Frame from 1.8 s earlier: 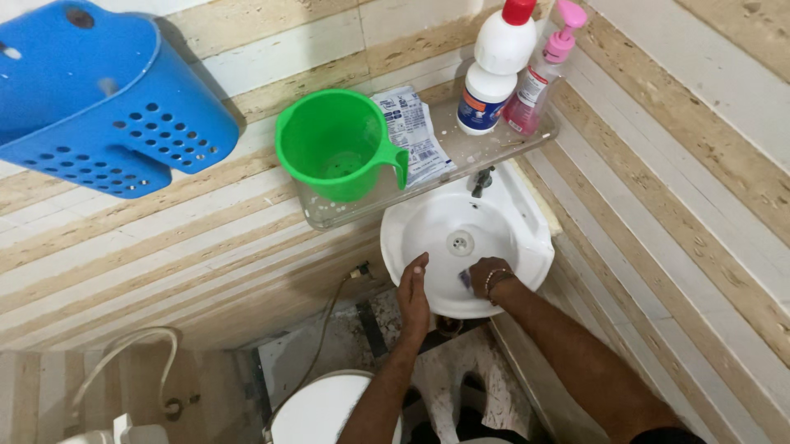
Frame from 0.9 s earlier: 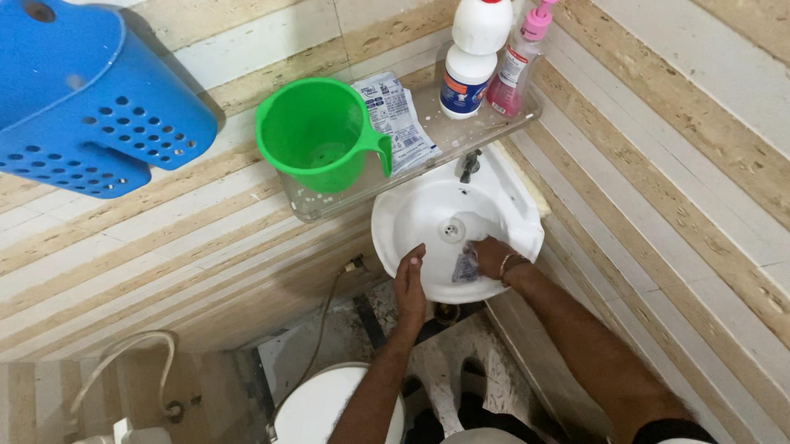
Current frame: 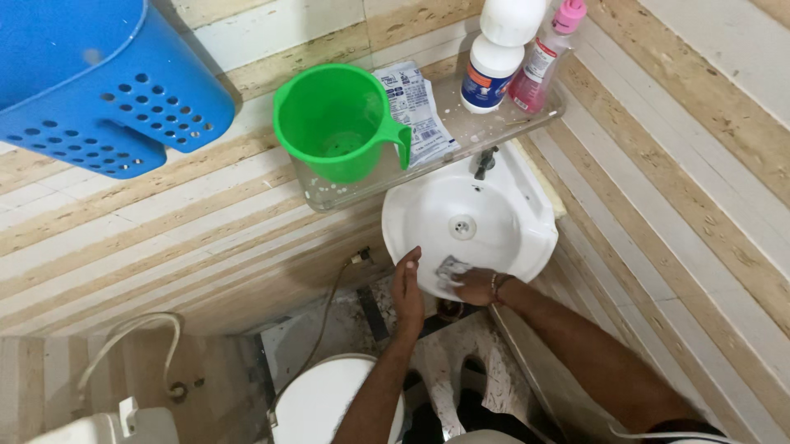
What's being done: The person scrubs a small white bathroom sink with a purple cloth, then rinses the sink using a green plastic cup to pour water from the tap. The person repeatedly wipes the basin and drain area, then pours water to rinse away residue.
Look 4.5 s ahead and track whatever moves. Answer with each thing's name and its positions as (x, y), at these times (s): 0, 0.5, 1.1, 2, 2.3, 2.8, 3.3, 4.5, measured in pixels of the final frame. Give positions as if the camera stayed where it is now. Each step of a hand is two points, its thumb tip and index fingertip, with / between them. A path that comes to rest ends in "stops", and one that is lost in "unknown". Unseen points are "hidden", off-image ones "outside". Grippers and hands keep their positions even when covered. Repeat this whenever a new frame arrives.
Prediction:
purple scrubbing cloth: (452, 271) (442, 269) (420, 242) (420, 204) (449, 190) (444, 206) (418, 218) (414, 230)
left hand: (409, 262)/(417, 249) (393, 259)/(402, 246) (392, 250)/(401, 238) (391, 246)/(399, 235) (388, 245)/(397, 233) (384, 241)/(392, 229) (399, 233)/(407, 222) (395, 238)/(404, 225)
right hand: (447, 287)/(455, 279) (429, 288)/(443, 275) (416, 261)/(412, 260) (432, 180)/(426, 183) (467, 171)/(457, 165) (418, 195)/(415, 192) (412, 211)/(404, 226) (405, 231)/(398, 246)

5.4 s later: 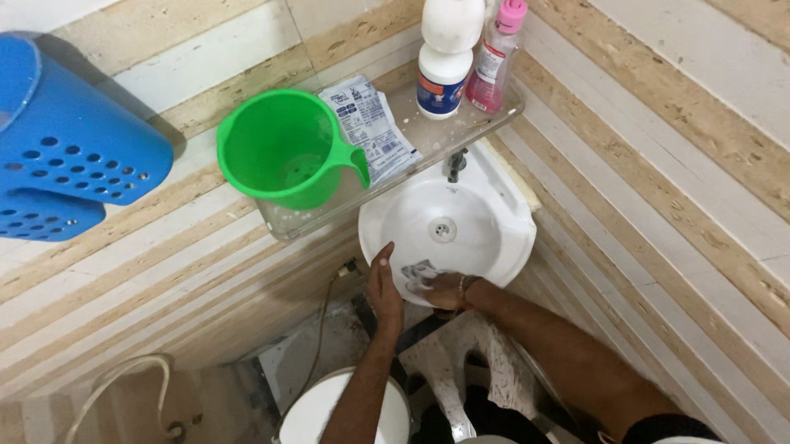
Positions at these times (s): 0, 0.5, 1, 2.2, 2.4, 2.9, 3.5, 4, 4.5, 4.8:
purple scrubbing cloth: (418, 274) (468, 258) (470, 230) (462, 226) (459, 223) (437, 266) (424, 224) (425, 264) (464, 254) (443, 278)
left hand: (382, 260)/(390, 245) (391, 261)/(399, 247) (396, 268)/(404, 255) (393, 268)/(401, 254) (387, 269)/(395, 255) (385, 267)/(392, 251) (380, 264)/(388, 249) (385, 265)/(392, 250) (390, 266)/(397, 251) (393, 266)/(400, 252)
right hand: (414, 291)/(423, 280) (461, 284)/(455, 275) (459, 262)/(472, 239) (447, 261)/(457, 222) (444, 259)/(457, 222) (420, 288)/(439, 285) (402, 250)/(425, 242) (416, 286)/(430, 279) (441, 279)/(466, 274) (432, 293)/(435, 286)

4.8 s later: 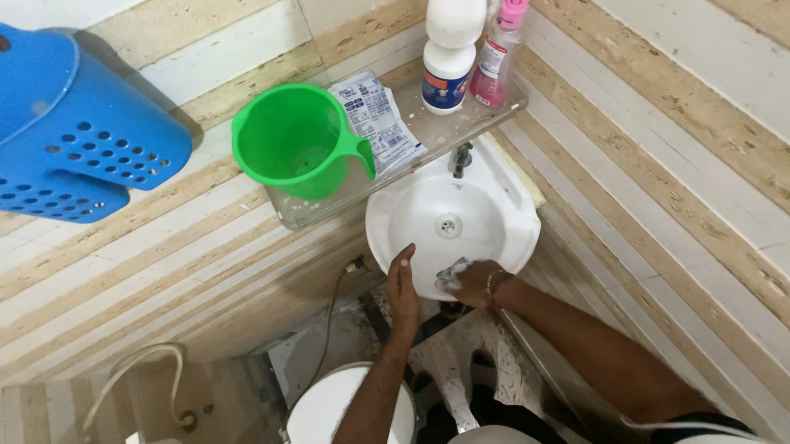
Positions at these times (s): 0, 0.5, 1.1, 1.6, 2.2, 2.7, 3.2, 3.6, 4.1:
purple scrubbing cloth: (453, 274) (494, 246) (470, 280) (498, 258) (524, 249) (520, 244) (525, 225) stops
left hand: (403, 260)/(410, 247) (412, 263)/(420, 249) (419, 271)/(428, 257) (425, 275)/(433, 262) (431, 278)/(438, 264) (434, 275)/(441, 260) (442, 272)/(448, 258) stops
right hand: (442, 287)/(444, 281) (484, 266)/(489, 254) (474, 302)/(453, 281) (503, 274)/(505, 245) (507, 277)/(501, 250) (502, 271)/(498, 242) (508, 251)/(507, 218) stops

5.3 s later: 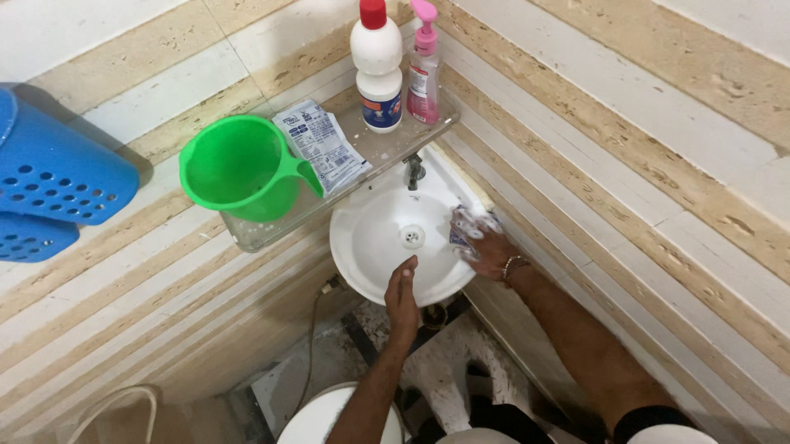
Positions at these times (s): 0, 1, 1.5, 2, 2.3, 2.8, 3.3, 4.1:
purple scrubbing cloth: (470, 227) (469, 229) (474, 233) (466, 256) (463, 258) (460, 256) (459, 258) (456, 264)
right hand: (457, 251)/(452, 220) (454, 255)/(453, 223) (463, 255)/(458, 227) (457, 275)/(446, 252) (468, 270)/(453, 258) (458, 274)/(448, 257) (462, 279)/(450, 262) (453, 279)/(447, 267)

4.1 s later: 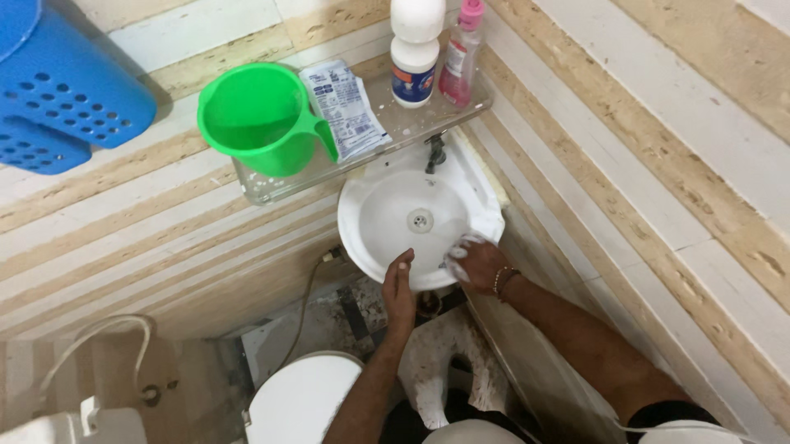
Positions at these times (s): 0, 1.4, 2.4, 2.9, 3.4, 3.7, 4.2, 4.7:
purple scrubbing cloth: (459, 255) (435, 270) (410, 272) (384, 264) (380, 265) (367, 255) (366, 258) (403, 262)
left hand: (402, 265)/(409, 253) (365, 273)/(376, 260) (347, 271)/(358, 257) (339, 270)/(347, 256) (338, 269)/(348, 256) (336, 269)/(346, 256) (334, 269)/(345, 256) (341, 268)/(352, 255)
right hand: (454, 269)/(450, 257) (421, 279)/(424, 265) (399, 284)/(407, 265) (380, 277)/(384, 258) (377, 282)/(373, 252) (366, 275)/(354, 249) (363, 274)/(348, 249) (395, 264)/(395, 257)

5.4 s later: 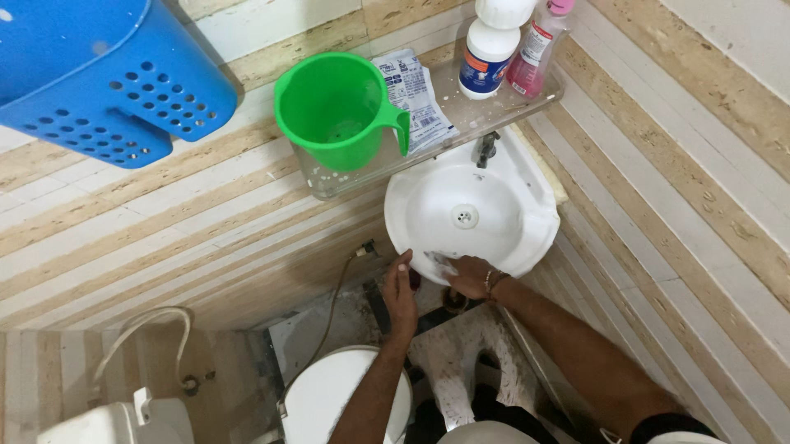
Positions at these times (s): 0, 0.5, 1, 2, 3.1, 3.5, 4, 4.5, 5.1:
purple scrubbing cloth: (441, 263) (447, 252) (442, 246) (432, 234) (493, 231) (485, 220) (483, 220) (463, 252) (434, 233)
left hand: (401, 266)/(409, 253) (402, 263)/(408, 249) (404, 258)/(411, 246) (402, 247)/(408, 234) (423, 244)/(429, 232) (420, 242)/(427, 230) (416, 240)/(422, 229) stops

